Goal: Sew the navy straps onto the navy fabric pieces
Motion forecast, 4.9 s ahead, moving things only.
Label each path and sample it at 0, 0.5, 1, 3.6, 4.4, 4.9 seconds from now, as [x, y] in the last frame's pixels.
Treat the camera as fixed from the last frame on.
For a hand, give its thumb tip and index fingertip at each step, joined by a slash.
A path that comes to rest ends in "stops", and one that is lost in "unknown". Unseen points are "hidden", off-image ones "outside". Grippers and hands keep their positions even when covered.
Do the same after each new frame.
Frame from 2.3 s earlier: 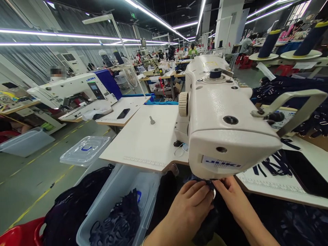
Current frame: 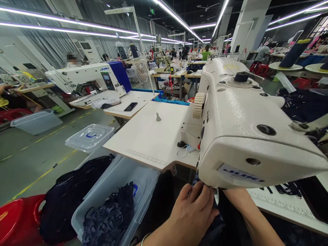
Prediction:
navy patterned fabric piece with straps: [217, 224] [216, 223] [216, 225] [216, 231] [218, 221] [220, 220]
left hand: [218, 210]/[215, 190] [219, 214]/[211, 190] [219, 215]/[213, 192] outside [210, 212]/[216, 196] [214, 210]/[215, 193]

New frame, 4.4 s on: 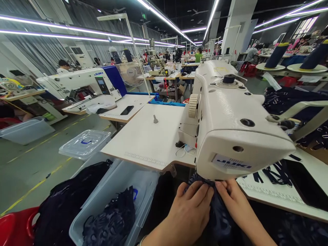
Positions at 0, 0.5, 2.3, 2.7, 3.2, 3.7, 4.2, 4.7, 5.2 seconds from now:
navy patterned fabric piece with straps: [218, 213] [219, 212] [225, 206] [211, 202] [210, 192] [210, 192] [210, 191] [209, 190] [208, 188]
left hand: [210, 206]/[214, 189] [213, 203]/[213, 187] [210, 215]/[207, 192] [202, 205]/[211, 194] [201, 199]/[206, 193] [201, 199]/[208, 190] [200, 199]/[208, 189] [199, 200]/[208, 188] [192, 199]/[202, 187]
right hand: [217, 180]/[216, 182] [217, 180]/[217, 181] [264, 198]/[267, 209] [214, 182]/[216, 184] [216, 184]/[214, 187] [216, 185]/[209, 178] [215, 182]/[209, 184] [215, 183]/[211, 188] [216, 184]/[212, 187]

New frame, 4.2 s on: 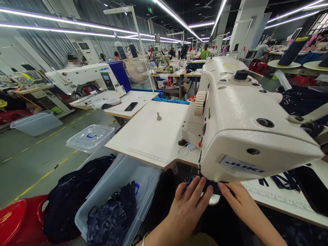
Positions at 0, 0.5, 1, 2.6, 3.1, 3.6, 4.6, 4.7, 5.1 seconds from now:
navy patterned fabric piece with straps: [212, 191] [212, 190] [211, 188] [230, 218] [212, 222] [212, 230] [221, 220] [221, 220] [205, 221]
left hand: [202, 199]/[211, 189] [201, 200]/[211, 189] [194, 198]/[205, 187] [133, 176]/[129, 180] [204, 203]/[199, 208] [207, 214]/[212, 214] [216, 217]/[216, 213] [216, 218]/[213, 217] [196, 202]/[199, 198]

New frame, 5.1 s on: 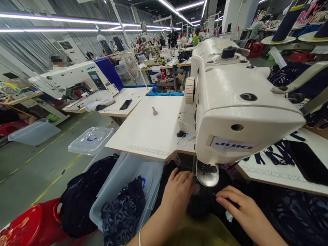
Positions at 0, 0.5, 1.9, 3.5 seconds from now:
navy patterned fabric piece with straps: [206, 202] [209, 201] [213, 200] [213, 184]
left hand: [196, 187]/[199, 183] [210, 202]/[210, 201] [216, 204]/[214, 203] [213, 185]/[213, 170]
right hand: [217, 199]/[214, 202] [215, 196]/[212, 200] [220, 197]/[220, 198] unknown

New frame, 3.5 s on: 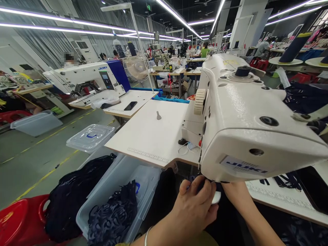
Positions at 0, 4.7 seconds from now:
left hand: [215, 203]/[216, 185] outside/[262, 183]

